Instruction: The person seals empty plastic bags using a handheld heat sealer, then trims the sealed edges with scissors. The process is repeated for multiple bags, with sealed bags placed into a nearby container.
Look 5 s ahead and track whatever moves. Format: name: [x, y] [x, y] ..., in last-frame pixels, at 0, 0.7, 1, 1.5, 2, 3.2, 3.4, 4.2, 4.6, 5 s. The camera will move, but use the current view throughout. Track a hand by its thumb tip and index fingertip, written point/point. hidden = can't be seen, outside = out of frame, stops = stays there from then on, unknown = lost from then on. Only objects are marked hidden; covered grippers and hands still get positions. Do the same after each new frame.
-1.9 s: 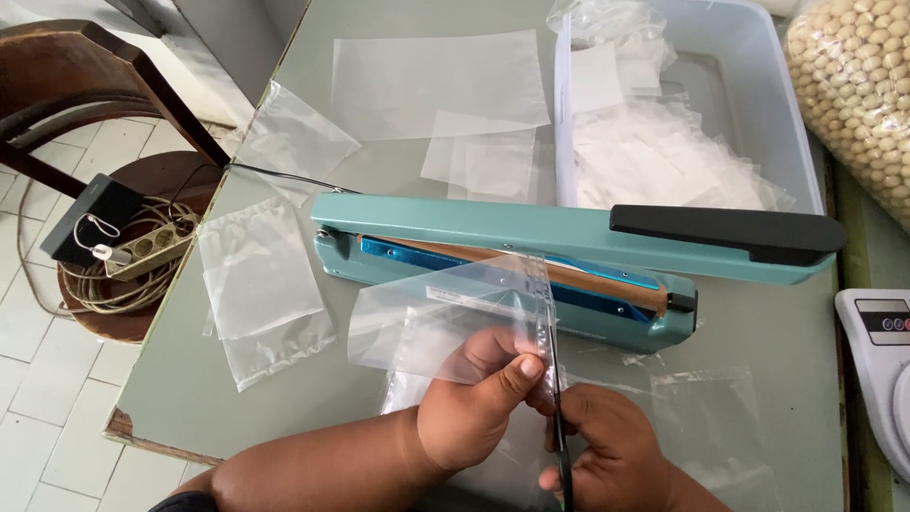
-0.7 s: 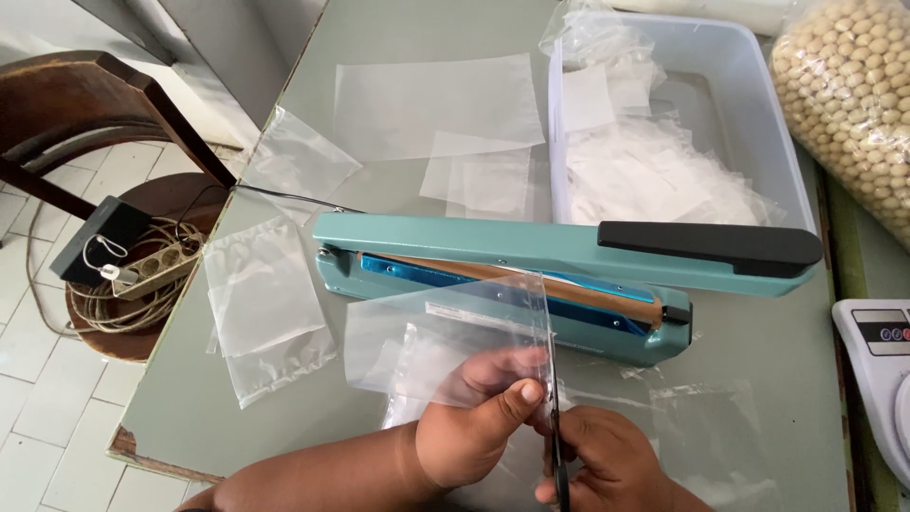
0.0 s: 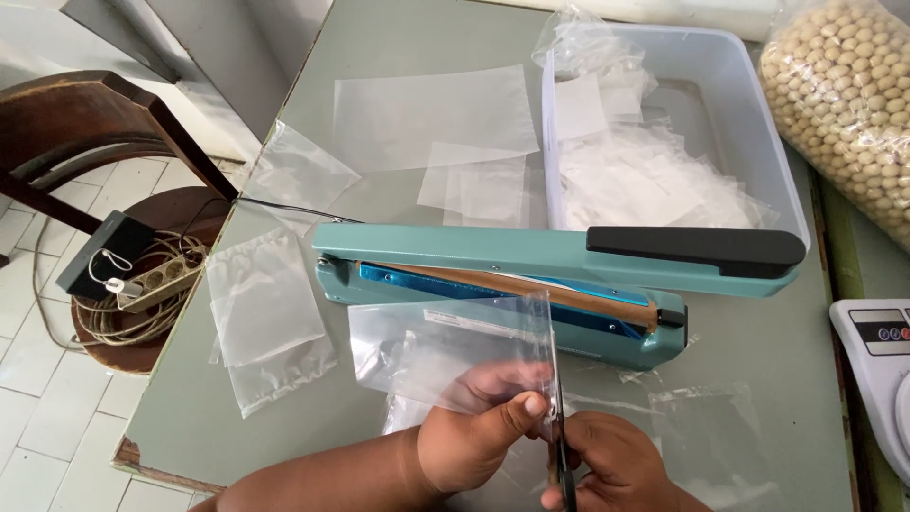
green and black scissors: [562, 441] [568, 444] [615, 428] [589, 431] [586, 441] [579, 445] stops
clear sealed plastic bag: [452, 350] [466, 355] [486, 361] [528, 448] stops
thin plastic trimming strip: hidden hidden [593, 356] [516, 346] [500, 371] [524, 360] [521, 392] [526, 387] [531, 367] [522, 354]
left hand: [536, 402]/[550, 374] [543, 412]/[559, 383] outside [500, 384]/[496, 326] [525, 392]/[514, 412] [545, 410]/[559, 426] [543, 413]/[557, 428] [541, 409]/[556, 421] [542, 410]/[550, 425] [541, 409]/[547, 422]
right hand: [540, 494]/[538, 438] [545, 493]/[539, 435] [593, 480]/[596, 411] [588, 489]/[583, 433] [591, 500]/[583, 440] outside/[581, 446] outside/[575, 441] outside/[581, 440] outside/[578, 445] outside/[576, 448]

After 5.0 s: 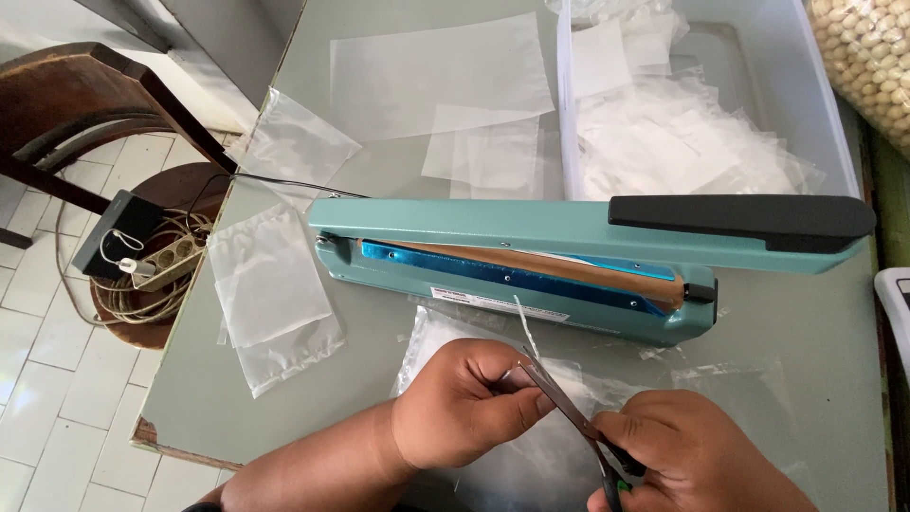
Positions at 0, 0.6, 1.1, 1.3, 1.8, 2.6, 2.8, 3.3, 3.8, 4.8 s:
green and black scissors: [589, 431] [587, 434] [587, 435] [586, 435] [582, 438] [580, 437] [619, 468] [690, 378] [622, 372] [566, 459]
clear sealed plastic bag: [526, 459] [526, 459] [526, 459] [526, 459] [526, 459] [526, 459] [526, 459] [544, 452] [585, 448] [636, 427]
left hand: [548, 396]/[554, 409] [533, 385]/[519, 414] [540, 391]/[542, 412] [546, 401]/[521, 424] [551, 408]/[551, 436] [552, 410]/[530, 441] [548, 406]/[568, 430] [527, 372]/[546, 365] [528, 375]/[521, 367] [539, 342]/[546, 340]
right hand: [583, 504]/[587, 431] [584, 509]/[586, 434] [583, 503]/[581, 438] [584, 511]/[583, 440] outside/[578, 437] [583, 503]/[578, 455] [604, 476]/[587, 450] [631, 430]/[640, 388] [603, 418]/[620, 364] [648, 392]/[607, 380]

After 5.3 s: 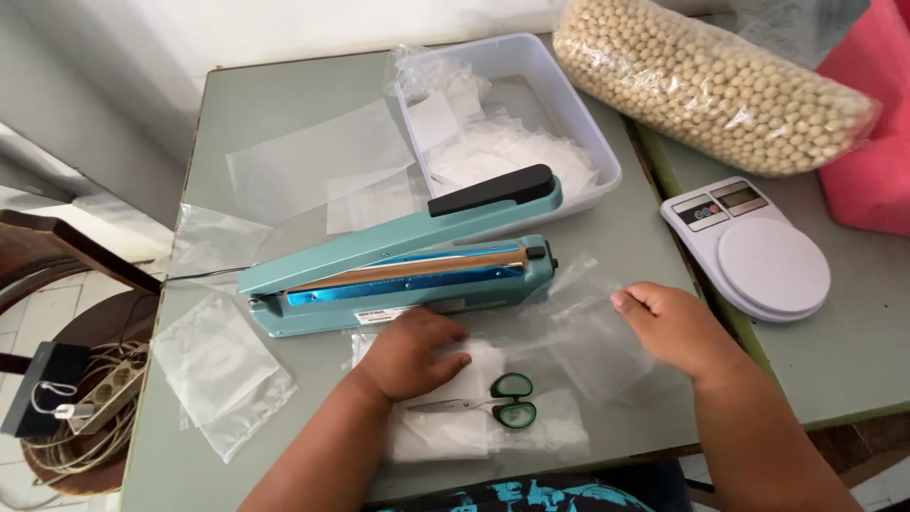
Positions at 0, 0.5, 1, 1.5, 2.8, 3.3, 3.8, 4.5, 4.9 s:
clear sealed plastic bag: [594, 346] [615, 331] [631, 306] [622, 310] [612, 300] [620, 306] [615, 309] [577, 305] [577, 305]
right hand: [615, 298]/[631, 326] [589, 382]/[589, 327] [602, 364]/[612, 319] [625, 363]/[623, 358] [631, 344]/[625, 311] [609, 374]/[610, 352] [596, 354]/[591, 311] [576, 231]/[580, 200] [510, 116]/[528, 118]

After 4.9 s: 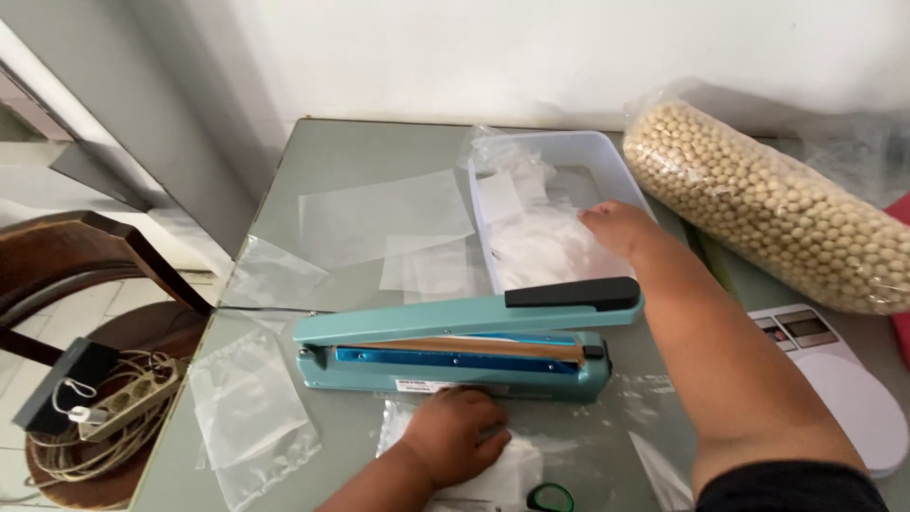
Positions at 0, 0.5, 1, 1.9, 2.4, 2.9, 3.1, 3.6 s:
small clear plastic pouch: hidden hidden hidden hidden [584, 216] [629, 337] [600, 372] [509, 408]
large clear plastic bag: hidden [555, 227] [563, 229] [587, 250] [624, 260] stops
left hand: [505, 439]/[500, 429] [506, 438]/[503, 431] [506, 440]/[502, 432] [507, 440]/[503, 434] [509, 440]/[505, 432] [509, 440]/[504, 432] [510, 437]/[506, 417] [496, 410]/[501, 425]
right hand: [578, 211]/[592, 214] [563, 213]/[570, 212] [570, 213]/[575, 211] [612, 214]/[612, 219] [586, 221]/[602, 235] [673, 256]/[654, 268] [628, 374]/[625, 384] [534, 392]/[531, 356]

